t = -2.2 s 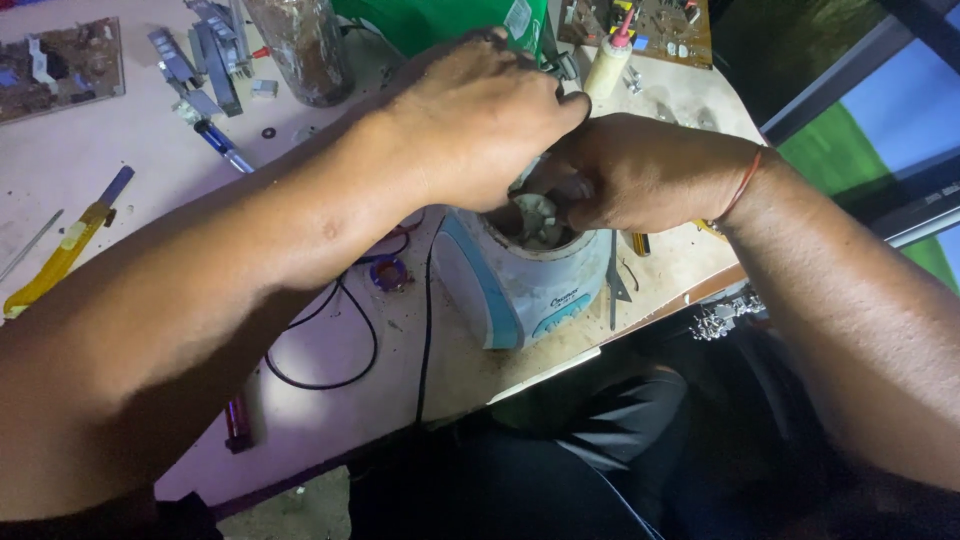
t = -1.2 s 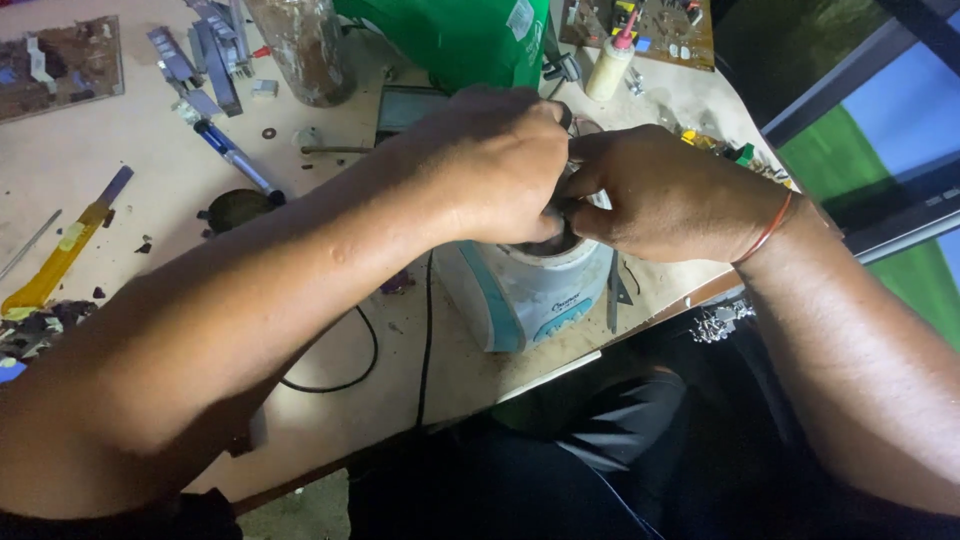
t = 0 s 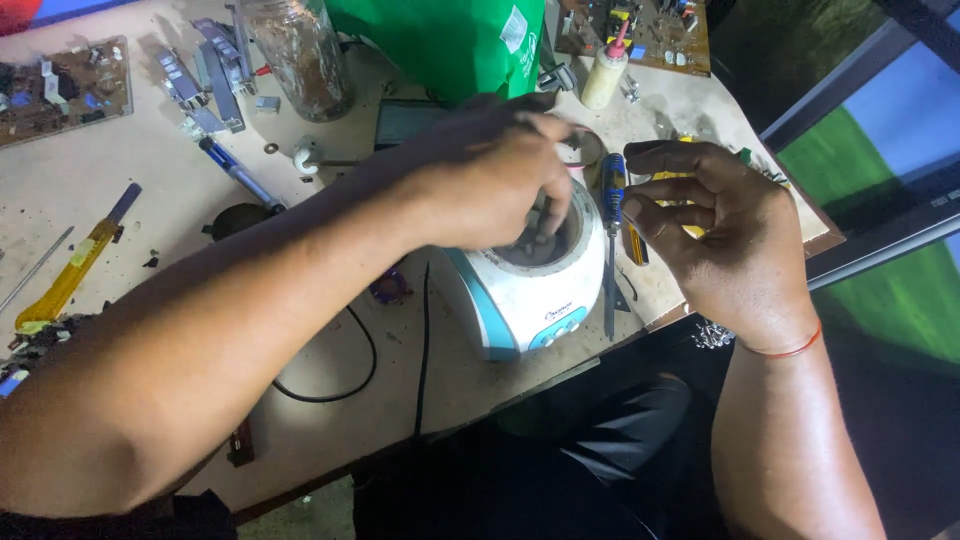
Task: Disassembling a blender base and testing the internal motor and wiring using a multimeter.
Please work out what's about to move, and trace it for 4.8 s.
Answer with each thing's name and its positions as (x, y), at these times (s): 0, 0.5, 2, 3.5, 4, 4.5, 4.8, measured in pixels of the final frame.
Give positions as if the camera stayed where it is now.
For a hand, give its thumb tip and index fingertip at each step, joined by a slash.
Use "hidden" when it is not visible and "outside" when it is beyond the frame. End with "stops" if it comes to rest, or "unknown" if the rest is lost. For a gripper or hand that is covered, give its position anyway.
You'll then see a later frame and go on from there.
left hand: (498, 209)/(538, 247) (525, 258)/(528, 188) (517, 186)/(524, 182) (521, 242)/(522, 197) (516, 229)/(505, 188) (518, 206)/(493, 192) (502, 205)/(488, 190)
right hand: (627, 208)/(630, 166) (615, 219)/(612, 178) (583, 260)/(574, 200) (592, 266)/(569, 202) (550, 235)/(540, 220) (541, 214)/(534, 239) (547, 214)/(532, 227)

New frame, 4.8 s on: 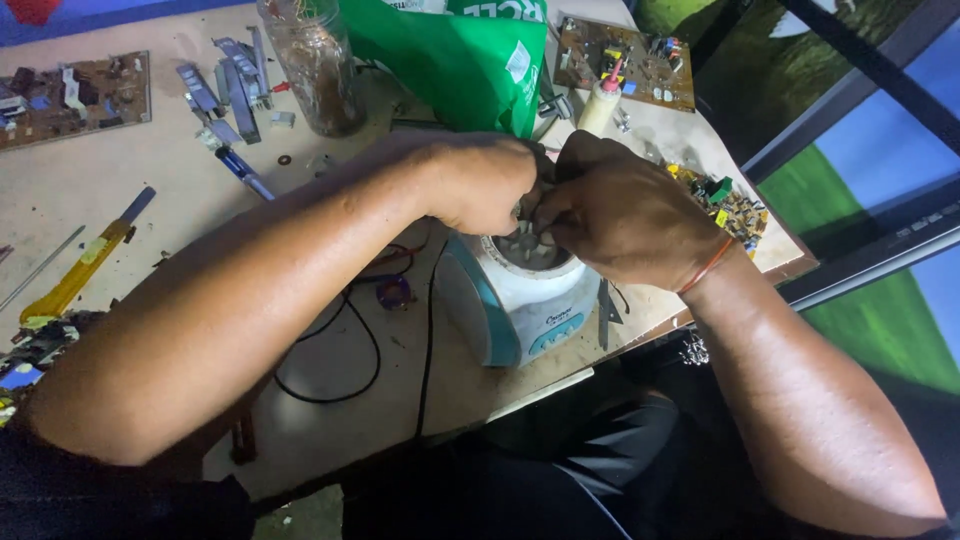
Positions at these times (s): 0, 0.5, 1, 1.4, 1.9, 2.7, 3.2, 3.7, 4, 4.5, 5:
left hand: (506, 222)/(494, 208) (516, 232)/(496, 212) (510, 237)/(489, 210) (508, 235)/(509, 216) (513, 230)/(511, 223) (511, 213)/(570, 235) (513, 226)/(546, 268) (486, 222)/(475, 239) (521, 227)/(484, 232) (527, 233)/(531, 272) (512, 211)/(477, 246)
right hand: (551, 229)/(536, 241) (545, 244)/(561, 250) (524, 237)/(566, 239) (524, 242)/(571, 242) (548, 230)/(572, 231) (599, 234)/(579, 234) (600, 216)/(592, 213) (548, 235)/(544, 230) (552, 238)/(531, 235) (616, 206)/(594, 187) (585, 221)/(569, 192)

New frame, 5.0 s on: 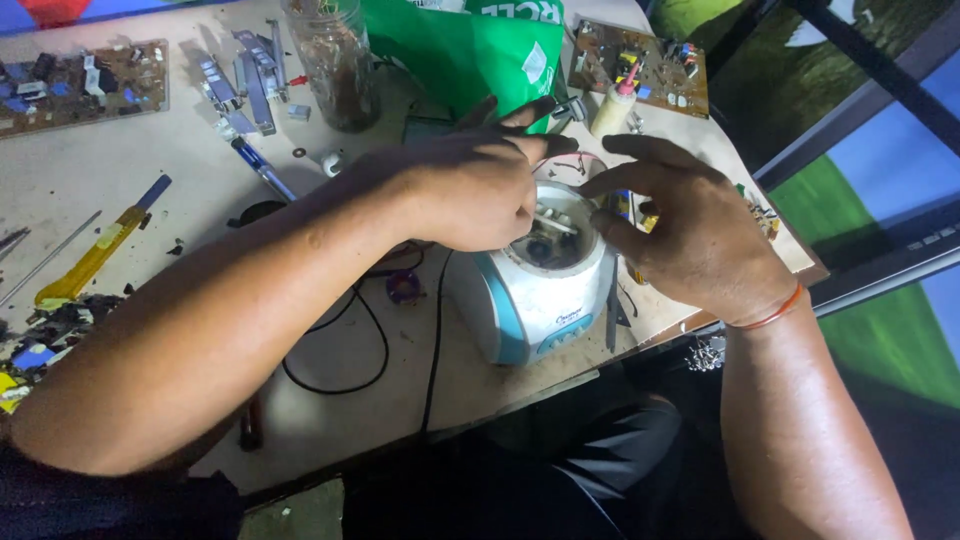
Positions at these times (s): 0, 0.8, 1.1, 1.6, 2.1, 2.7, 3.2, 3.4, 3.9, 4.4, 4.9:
white and teal blender base: (535, 282) (535, 282) (535, 282) (544, 265) (536, 258) (533, 190) (524, 242) (521, 264) (537, 270) (533, 272) (529, 267)
white plastic drive coupler: (554, 231) (675, 168) (665, 169) (643, 172) stops
white vented bottom cover: hidden hidden hidden hidden hidden (574, 258) (559, 271) (546, 281) (563, 284) (580, 275) (575, 275)
left hand: (526, 209)/(490, 243) (508, 336)/(538, 235) (558, 340)/(540, 252) (555, 341)/(484, 187) (532, 336)/(449, 178) (478, 197)/(464, 167) (430, 255)/(505, 258) (436, 265)/(504, 275) (457, 312)/(456, 283) (526, 372)/(509, 211) (531, 369)/(512, 203)
right hand: (600, 221)/(584, 191) (664, 188)/(675, 181) (659, 167)/(648, 162) (615, 271)/(606, 214) (550, 341)/(593, 241) (552, 323)/(667, 161) (520, 345)/(605, 188) (544, 299)/(605, 172) (613, 220)/(627, 197) (626, 202)/(634, 169) (539, 223)/(553, 200)

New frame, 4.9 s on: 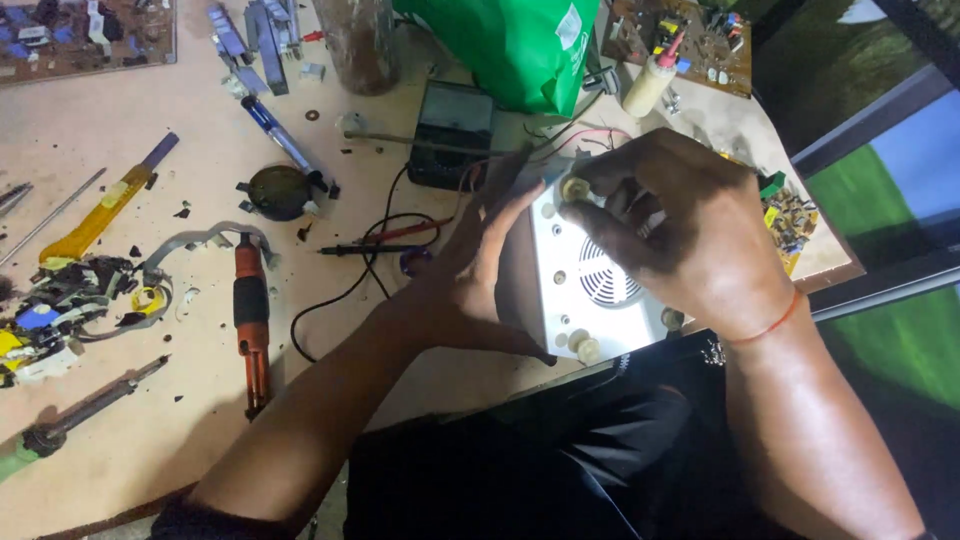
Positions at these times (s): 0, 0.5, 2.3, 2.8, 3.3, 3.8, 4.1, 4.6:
white and teal blender base: (552, 255) (557, 253) (594, 241) (572, 202) (571, 178) (578, 182) (580, 189) (581, 207)
white vented bottom cover: (603, 267) (616, 255) hidden (660, 393) (552, 401) (543, 405) (531, 402) (524, 396)
left hand: (547, 363)/(538, 184) (579, 355)/(562, 176) (542, 326)/(542, 254) (537, 307)/(487, 169) (526, 279)/(506, 227) (532, 254)/(499, 238) (508, 227)/(499, 171) (503, 240)/(507, 193)
right hand: (568, 208)/(585, 184) (552, 269)/(594, 152) unknown

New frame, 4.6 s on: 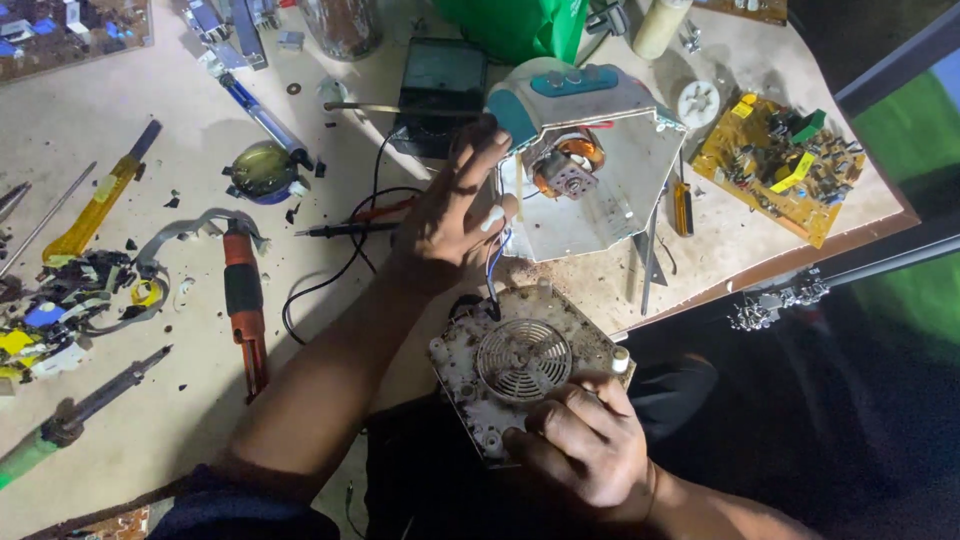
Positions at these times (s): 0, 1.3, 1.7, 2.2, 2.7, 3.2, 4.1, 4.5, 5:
white and teal blender base: (582, 159) (581, 126) (575, 134) (570, 120) (565, 132) (584, 136) (579, 110) stops
white vented bottom cover: (523, 368) (493, 324) (505, 327) (516, 331) stops
left hand: (501, 202)/(498, 149) (494, 148)/(486, 72) (488, 159)/(474, 86) (517, 173)/(494, 122) (471, 143)/(509, 160) (505, 154)/(489, 91) (535, 184)/(517, 143) (527, 182)/(515, 148) (511, 167)/(495, 107)
right hand: (503, 455)/(508, 435) (494, 382)/(485, 384) (498, 393)/(500, 370) (559, 142)/(575, 104) (549, 150)/(574, 123) (561, 157)/(592, 114) (539, 166)/(523, 107) (528, 151)/(521, 131) (554, 148)/(545, 127)

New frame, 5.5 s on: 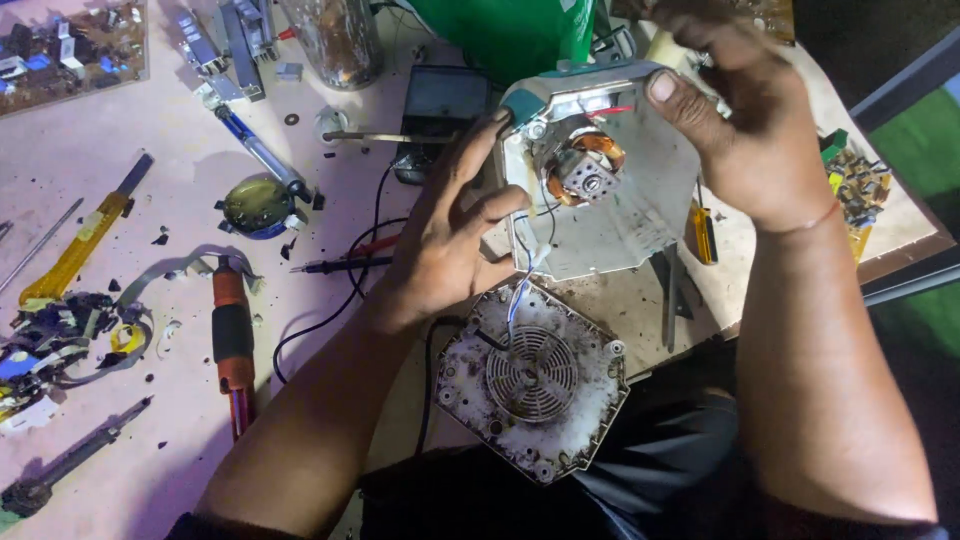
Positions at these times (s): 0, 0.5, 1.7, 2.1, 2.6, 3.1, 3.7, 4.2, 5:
white and teal blender base: (597, 168) (590, 165) (596, 172) (594, 172) (590, 188) (611, 195) (612, 186) (616, 188) (598, 185)
red and black multimeter probes: (348, 258) (348, 258) (348, 258) (348, 258) (348, 258) (348, 258) (348, 258) (348, 258) (379, 259)
left hand: (509, 210)/(502, 151) (536, 257)/(515, 199) (522, 237)/(518, 206) (531, 241)/(518, 221) (484, 216)/(477, 144) (516, 264)/(548, 237) (522, 250)/(559, 215) (521, 273)/(560, 226) (335, 289)/(326, 277)
right hand: (657, 83)/(659, 32) (631, 73)/(616, 38) (587, 122)/(572, 67) (602, 125)/(618, 78) (656, 174)/(705, 86) (701, 208)/(695, 200) (698, 200)/(703, 175) (699, 216)/(714, 172) (816, 280)/(816, 242)

